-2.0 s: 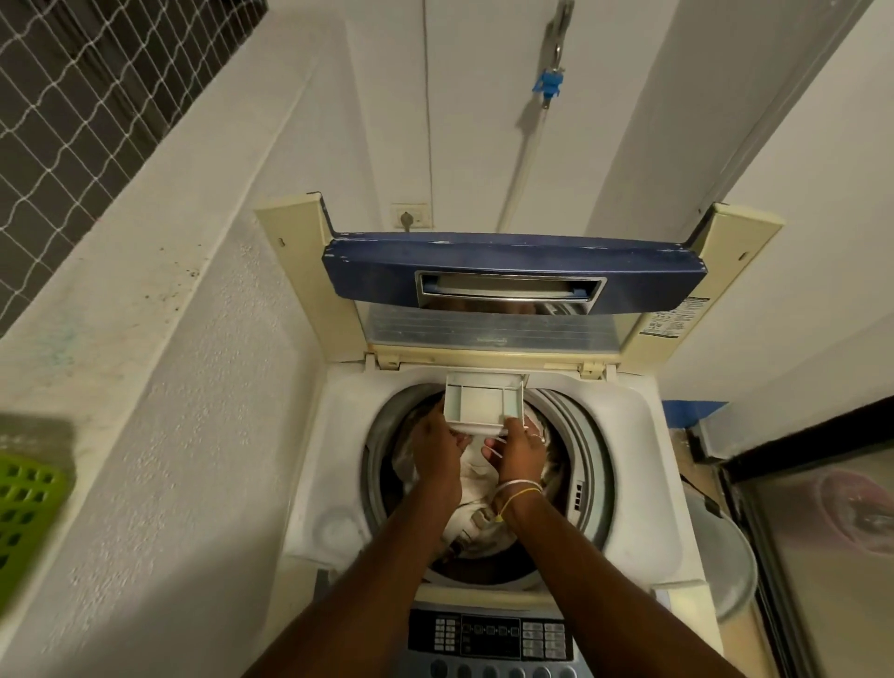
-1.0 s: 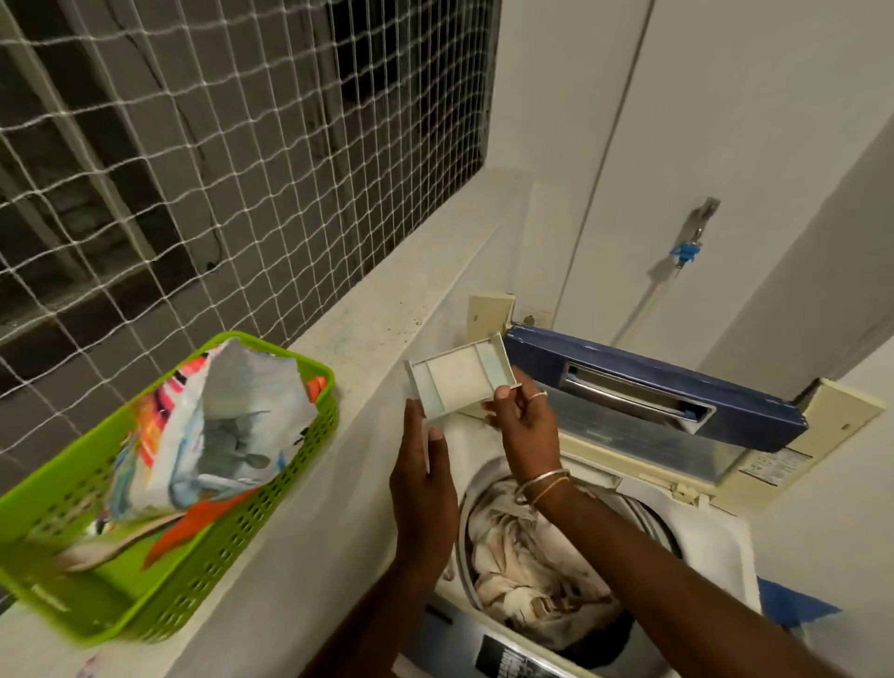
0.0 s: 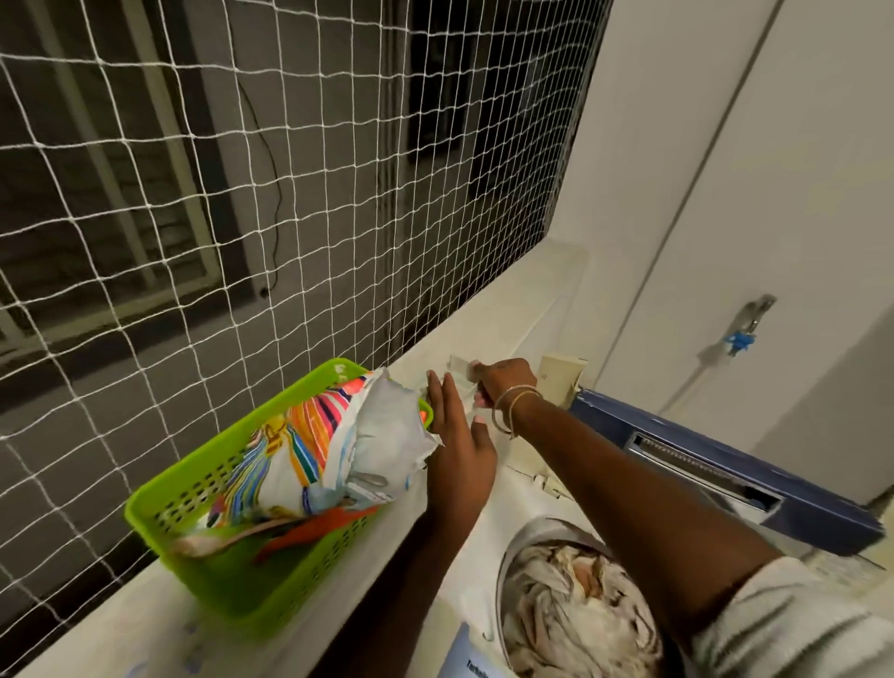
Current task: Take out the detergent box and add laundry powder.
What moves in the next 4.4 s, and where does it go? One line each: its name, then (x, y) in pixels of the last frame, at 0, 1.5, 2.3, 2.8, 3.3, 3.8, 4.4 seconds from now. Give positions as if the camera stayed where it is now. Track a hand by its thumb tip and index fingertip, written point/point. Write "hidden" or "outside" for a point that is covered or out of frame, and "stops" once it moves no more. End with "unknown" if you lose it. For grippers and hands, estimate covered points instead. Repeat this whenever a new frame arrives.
white plastic detergent drawer: (458, 389) (483, 407) stops
small spoon: hidden hidden hidden hidden (395, 430) (441, 403) hidden
colorful laundry powder bag: (335, 450) (351, 479) (331, 447) (329, 456) (331, 458) (346, 454) (316, 457)
left hand: (476, 418)/(446, 374) (377, 360)/(398, 342) (342, 351)/(373, 341) (349, 359)/(383, 352) (345, 347)/(381, 341) (380, 312)/(416, 321) (359, 323)/(390, 327)
right hand: (471, 366)/(473, 385) (357, 465)/(377, 416) (392, 427)/(385, 421) (362, 434)/(368, 437) (422, 417)/(416, 425) (464, 387)/(454, 394) (357, 430)/(363, 430)

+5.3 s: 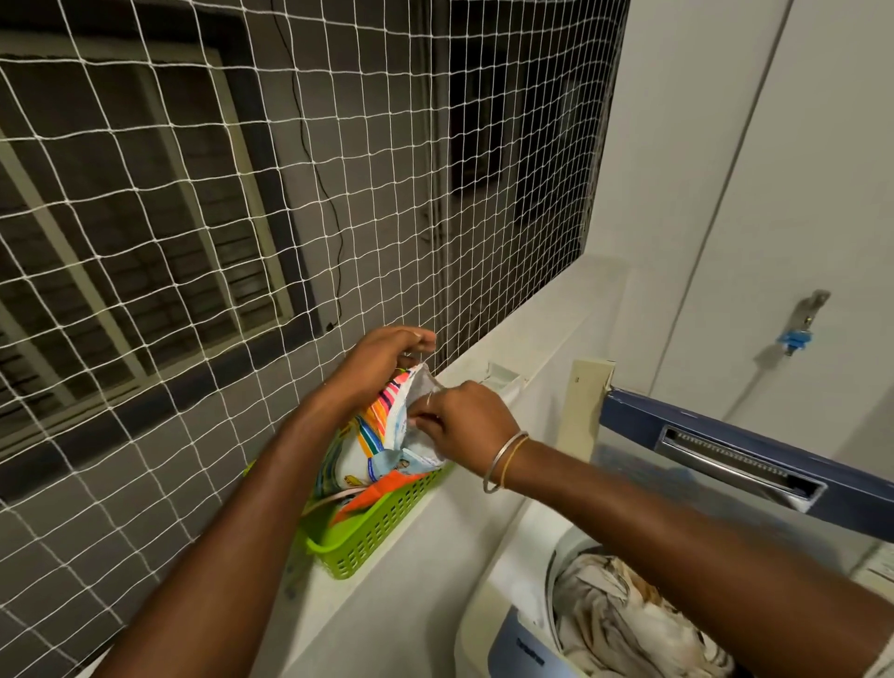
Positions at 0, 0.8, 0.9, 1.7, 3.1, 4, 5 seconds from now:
small spoon: hidden (438, 402) (446, 398) (464, 353) (505, 372) (504, 354) hidden
left hand: (413, 336)/(439, 340) (417, 329)/(442, 334) (422, 327)/(444, 331) (440, 316)/(452, 325) (462, 349)/(469, 363) (424, 332)/(447, 345) (391, 349)/(409, 353)
right hand: (415, 417)/(408, 416) (457, 388)/(453, 390) (465, 383)/(460, 384) (505, 320)/(501, 321) (531, 346)/(522, 349) (545, 331)/(540, 328) (415, 418)/(417, 419)

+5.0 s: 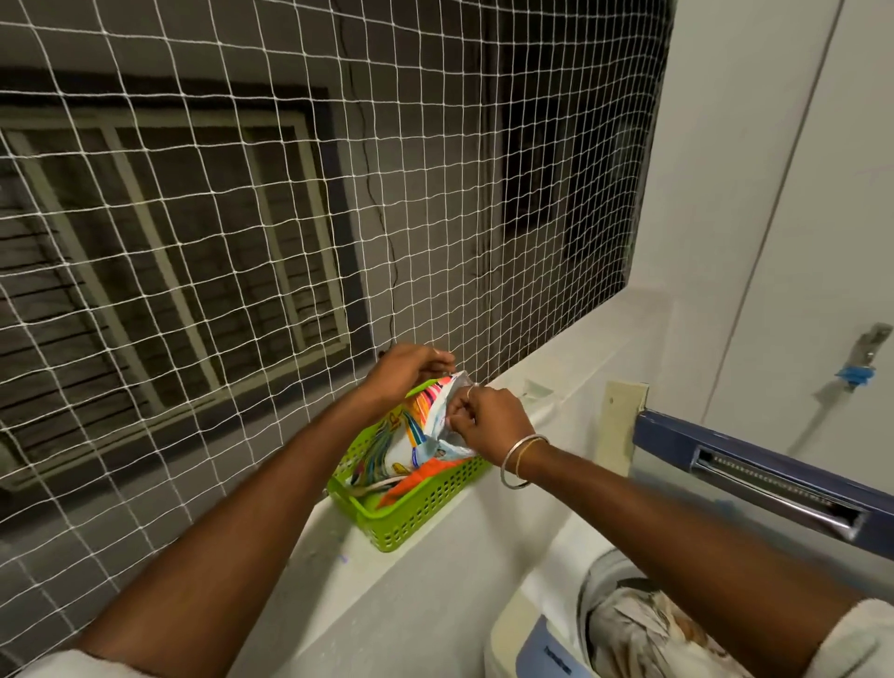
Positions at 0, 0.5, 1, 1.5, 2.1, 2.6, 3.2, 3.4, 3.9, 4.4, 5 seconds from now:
small spoon: hidden hidden hidden hidden (476, 400) (488, 387) (518, 375) (526, 380) (540, 391) (544, 390) (542, 376)
colorful laundry powder bag: (415, 431) (414, 432) (420, 433) (418, 432) (430, 429) stops
left hand: (436, 356)/(452, 361) (437, 358)/(457, 364) (443, 352)/(461, 359) (453, 356)/(469, 364) (450, 352)/(469, 360) (465, 339)/(480, 348) (494, 352)/(503, 365) (497, 356)/(504, 369) (494, 372)/(497, 386) (497, 370)/(502, 384) (492, 352)/(503, 367)
right hand: (454, 416)/(457, 418) (455, 409)/(461, 415) (465, 403)/(463, 407) (453, 422)/(449, 425) (492, 395)/(490, 390) (526, 363)/(526, 363) (548, 356)/(546, 353) (553, 361)/(552, 359) (553, 381)/(553, 377) (574, 375)/(564, 374) (571, 359)/(563, 360)

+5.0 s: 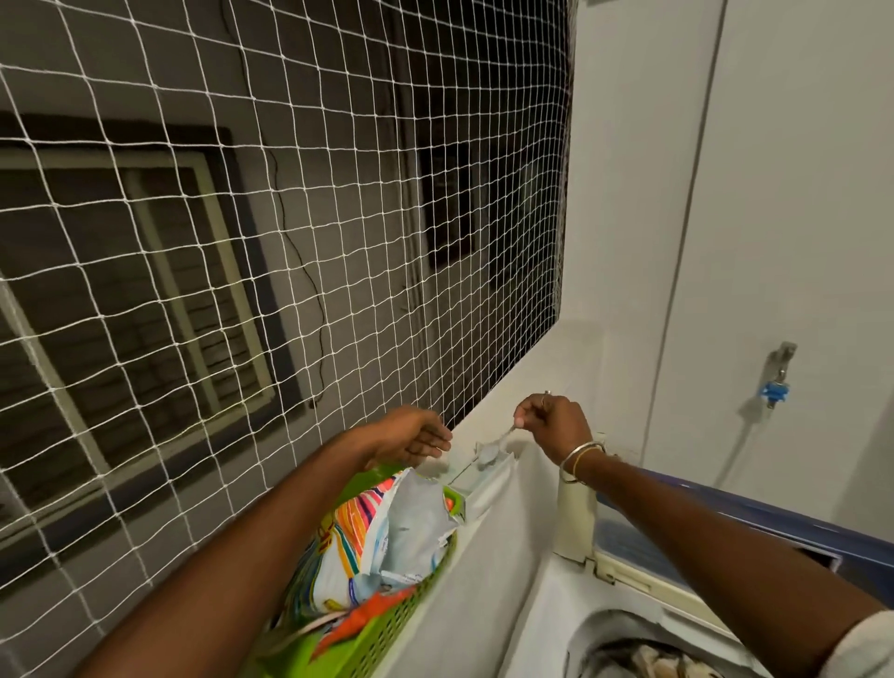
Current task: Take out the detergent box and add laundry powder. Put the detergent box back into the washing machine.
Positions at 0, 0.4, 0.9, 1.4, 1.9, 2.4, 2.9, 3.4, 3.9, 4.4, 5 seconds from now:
white plastic detergent drawer: (481, 479) (481, 479) (481, 479) (481, 479) (481, 479) (481, 479) (481, 479) (481, 479) (485, 471) (495, 470) (595, 517)
small spoon: (496, 445) (502, 441) (460, 489) hidden hidden hidden hidden hidden hidden hidden hidden
colorful laundry powder bag: (380, 542) (380, 542) (372, 543) (358, 547) (357, 550) (379, 543) stops
left hand: (437, 425)/(452, 441) (407, 414)/(434, 431) (378, 451)/(412, 464) (380, 467)/(408, 467) (392, 449)/(419, 454) (434, 412)/(466, 414) (500, 423)/(506, 406) (495, 476)/(474, 466) (492, 483)/(443, 490) (495, 487)/(461, 474) (561, 527)/(555, 503)
right hand: (525, 421)/(518, 424) (532, 417)/(532, 415) (479, 470)/(479, 468) (395, 516)/(399, 521) (394, 542)/(393, 524) (449, 484)/(452, 486) (524, 468)/(523, 478) (530, 472)/(524, 471) (506, 449)/(515, 449) (537, 448)/(532, 452) (652, 521)/(651, 519)

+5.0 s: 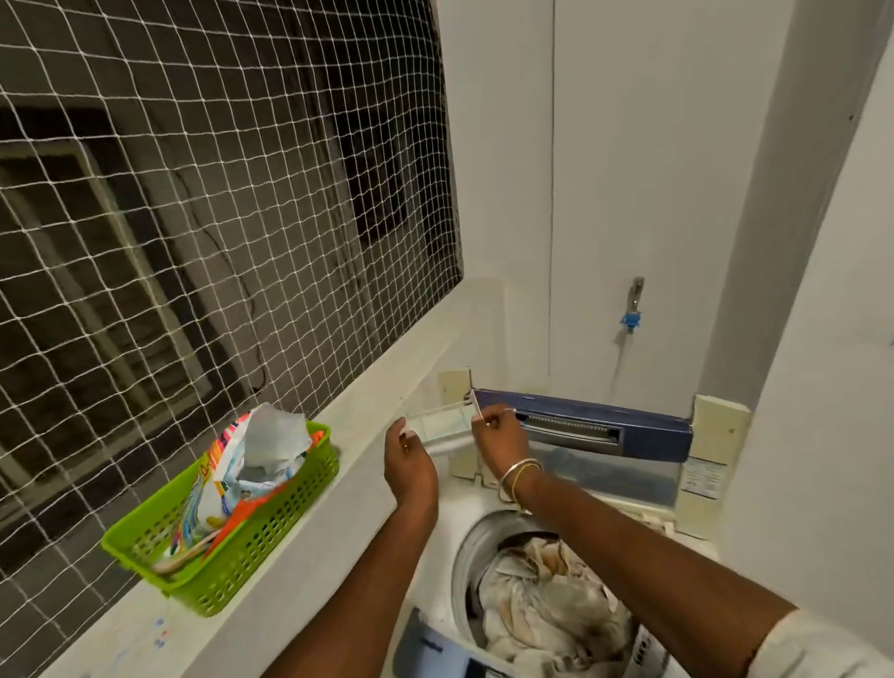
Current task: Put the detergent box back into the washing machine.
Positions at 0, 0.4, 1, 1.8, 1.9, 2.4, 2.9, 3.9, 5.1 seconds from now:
white plastic detergent drawer: (443, 428) (503, 466) (539, 514) (559, 533) stops
left hand: (411, 438)/(410, 421) (472, 473)/(472, 460) (509, 509)/(524, 501) (533, 527)/(537, 518) (534, 524)/(537, 518) stops
right hand: (481, 423)/(482, 422) (533, 486)/(533, 471) (575, 519)/(571, 513) (590, 532)/(588, 531) (590, 531)/(588, 531) (592, 527)/(583, 534) (593, 528)/(582, 540) (591, 532)/(585, 537) (594, 530)/(585, 544)

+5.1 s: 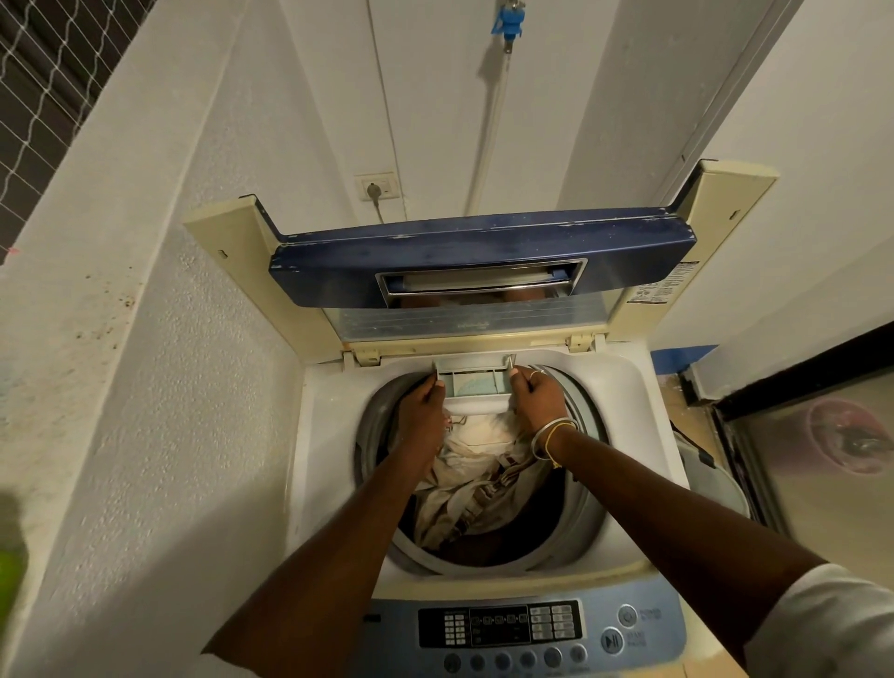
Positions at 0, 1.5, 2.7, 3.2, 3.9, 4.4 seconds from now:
right hand: (515, 372)/(509, 392) (513, 363)/(508, 386) (502, 369)/(496, 376) (503, 371)/(496, 380) (504, 373)/(497, 379) (510, 359)/(505, 368)

